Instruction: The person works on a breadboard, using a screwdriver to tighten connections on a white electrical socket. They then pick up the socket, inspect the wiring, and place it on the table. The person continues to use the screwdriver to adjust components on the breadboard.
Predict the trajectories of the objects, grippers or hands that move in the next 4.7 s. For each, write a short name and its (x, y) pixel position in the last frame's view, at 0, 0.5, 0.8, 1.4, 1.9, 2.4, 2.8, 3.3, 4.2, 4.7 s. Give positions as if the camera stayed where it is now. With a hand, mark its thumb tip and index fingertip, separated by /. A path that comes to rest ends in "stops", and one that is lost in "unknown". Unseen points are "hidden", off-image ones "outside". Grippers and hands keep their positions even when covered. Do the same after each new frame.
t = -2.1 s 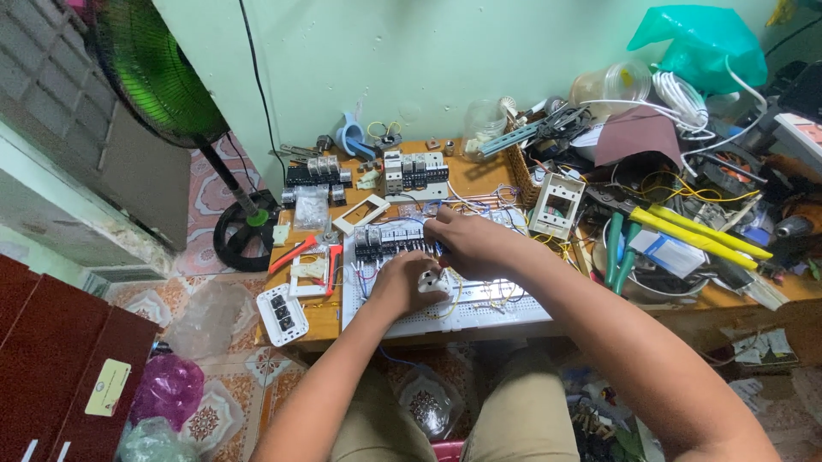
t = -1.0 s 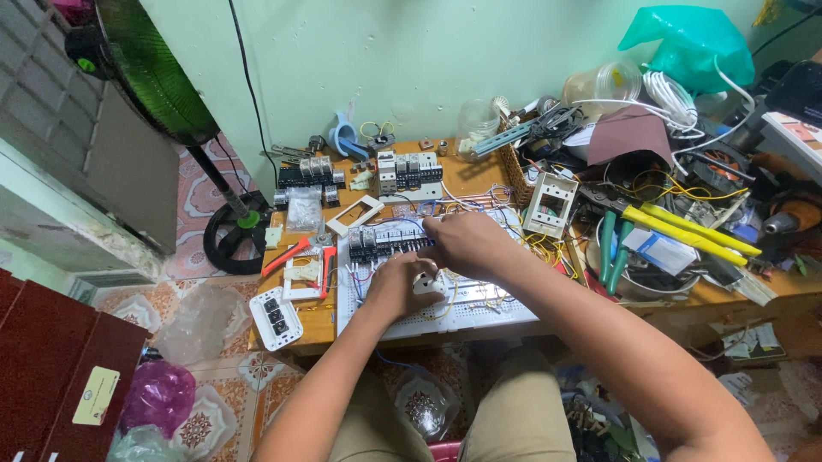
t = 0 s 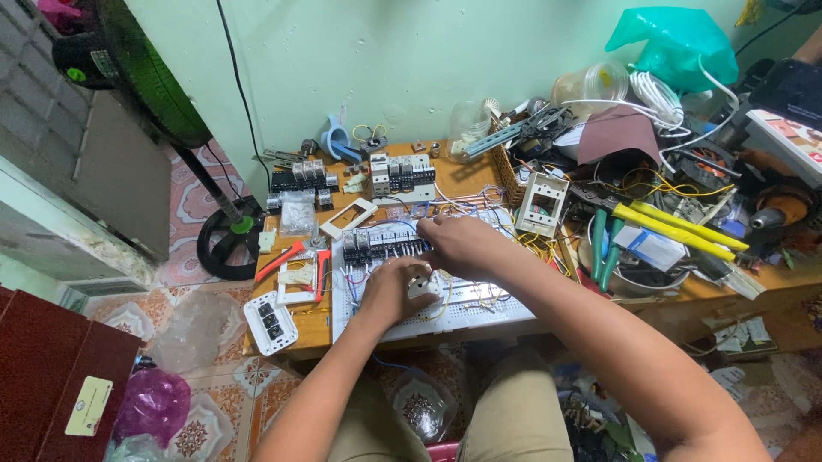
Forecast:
blue and orange screwdriver: hidden (427, 251) (428, 253) hidden hidden hidden (433, 256) (464, 233) (479, 275) (483, 273)
left hand: (431, 298)/(429, 278) (433, 298)/(429, 280) (433, 296)/(429, 279) (431, 297)/(428, 278) (429, 298)/(428, 279) (429, 298)/(428, 281) (429, 299)/(428, 280) (434, 303)/(423, 263) (397, 318)/(381, 278) (415, 313)/(398, 272)
right hand: (428, 253)/(427, 234) (427, 259)/(421, 239) (430, 257)/(422, 242) (431, 260)/(430, 245) (432, 259)/(437, 246) (433, 259)/(435, 246) (434, 262)/(437, 250) (464, 242)/(463, 225) (479, 280)/(478, 271) (483, 279)/(482, 270)

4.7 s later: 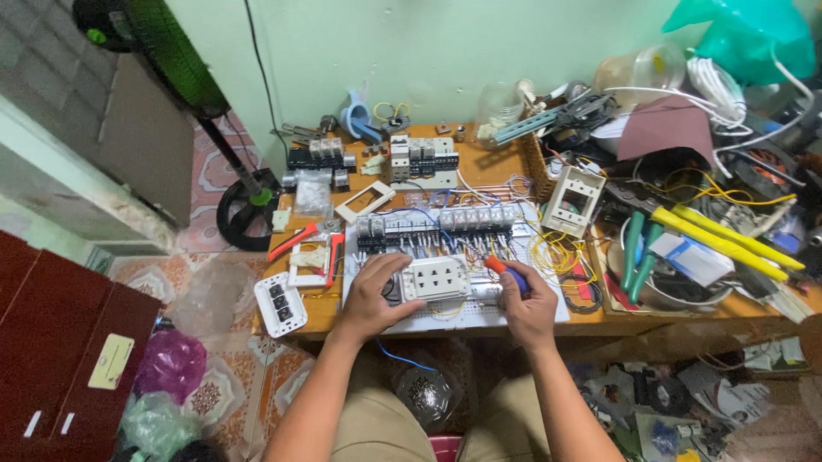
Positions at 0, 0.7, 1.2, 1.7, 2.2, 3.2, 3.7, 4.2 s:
white electrical socket box: (434, 280) (432, 278) (430, 279) (386, 252) (415, 264) (421, 287) (412, 291) (411, 292)
blue and orange screwdriver: (501, 268) (562, 255) (621, 247) (548, 259) (517, 254) (437, 264) (416, 261) (406, 270)
left hand: (427, 304)/(412, 260) (418, 302)/(404, 264) (416, 304)/(401, 265) (374, 280)/(356, 251) (403, 295)/(380, 258) (419, 309)/(404, 268) (414, 307)/(400, 267) (415, 306)/(399, 262)
right hand: (501, 274)/(500, 265) (573, 267)/(568, 253) (592, 254)/(591, 240) (536, 271)/(537, 262) (524, 269)/(523, 263) (433, 274)/(428, 263) (413, 277)/(410, 268) (409, 284)/(403, 273)

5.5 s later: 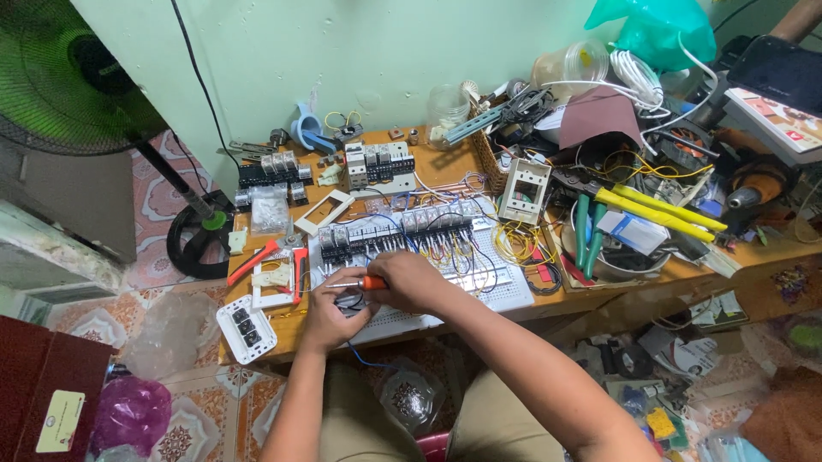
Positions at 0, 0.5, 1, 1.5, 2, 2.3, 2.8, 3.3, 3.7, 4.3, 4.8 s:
white electrical socket box: (383, 305) (400, 310) (400, 291) (397, 297) (397, 299) (399, 300) (400, 298) (398, 301) (395, 302) stops
blue and orange screwdriver: (371, 282) (376, 274) (403, 256) (396, 270) (387, 267) (384, 265) (380, 266) (378, 273) hidden hidden hidden
right hand: (376, 295)/(373, 281) (373, 294)/(380, 276) (397, 267)/(397, 255) (389, 277)/(390, 270) (381, 275)/(387, 269) (381, 272)/(387, 268) (381, 274)/(384, 269) (379, 278)/(376, 273) (364, 281)/(358, 260) (361, 283)/(359, 262) (356, 274)/(357, 255)

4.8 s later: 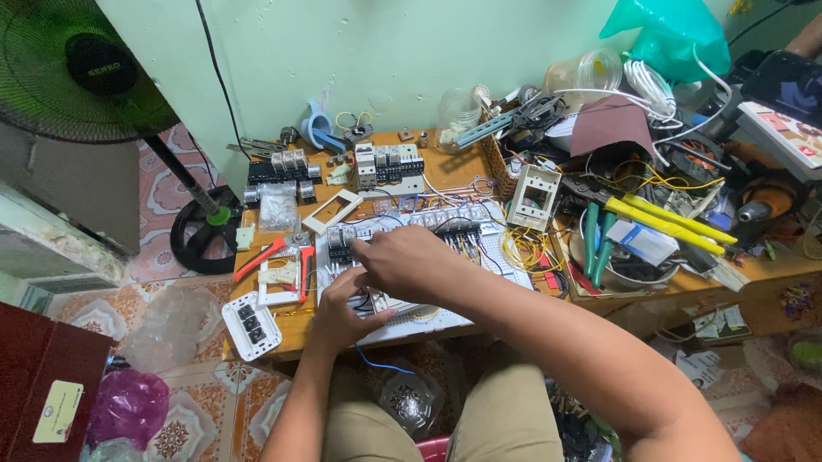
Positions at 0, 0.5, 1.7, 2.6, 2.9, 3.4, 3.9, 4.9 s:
right hand: (366, 274)/(367, 254) (369, 276)/(366, 257) (376, 275)/(365, 257) (377, 270)/(367, 255) (374, 269)/(374, 256) (386, 274)/(377, 257) (376, 276)/(374, 255) (372, 275)/(371, 252)

